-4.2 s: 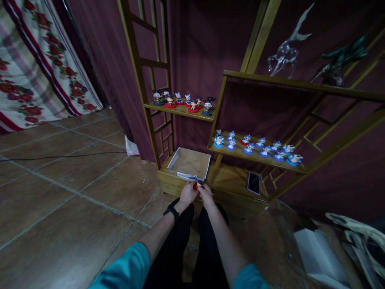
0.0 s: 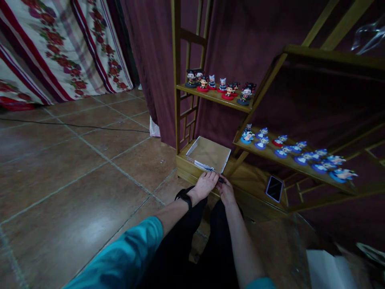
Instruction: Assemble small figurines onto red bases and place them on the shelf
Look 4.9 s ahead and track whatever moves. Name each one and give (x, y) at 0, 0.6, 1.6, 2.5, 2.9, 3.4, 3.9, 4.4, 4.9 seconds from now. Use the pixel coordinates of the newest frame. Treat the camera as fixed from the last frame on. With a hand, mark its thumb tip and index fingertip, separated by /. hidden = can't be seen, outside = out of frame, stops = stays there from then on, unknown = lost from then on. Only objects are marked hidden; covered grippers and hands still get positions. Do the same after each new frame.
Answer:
black-haired figurine with red base: (220, 180) (222, 181) (212, 173) (216, 177) (217, 178) (217, 178) (216, 175) stops

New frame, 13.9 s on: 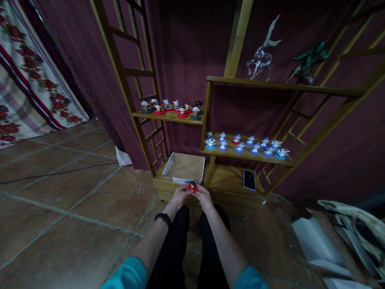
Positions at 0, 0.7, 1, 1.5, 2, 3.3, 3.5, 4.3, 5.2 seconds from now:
black-haired figurine with red base: (192, 186) (189, 187) (189, 188) (188, 188) (177, 174) (171, 157) (167, 147) hidden (166, 109)
left hand: (195, 191)/(194, 186) (195, 194)/(193, 188) (195, 194)/(192, 188) (194, 195)/(192, 190) (183, 177)/(179, 173) (174, 160)/(174, 157) (173, 152)/(172, 151) unknown

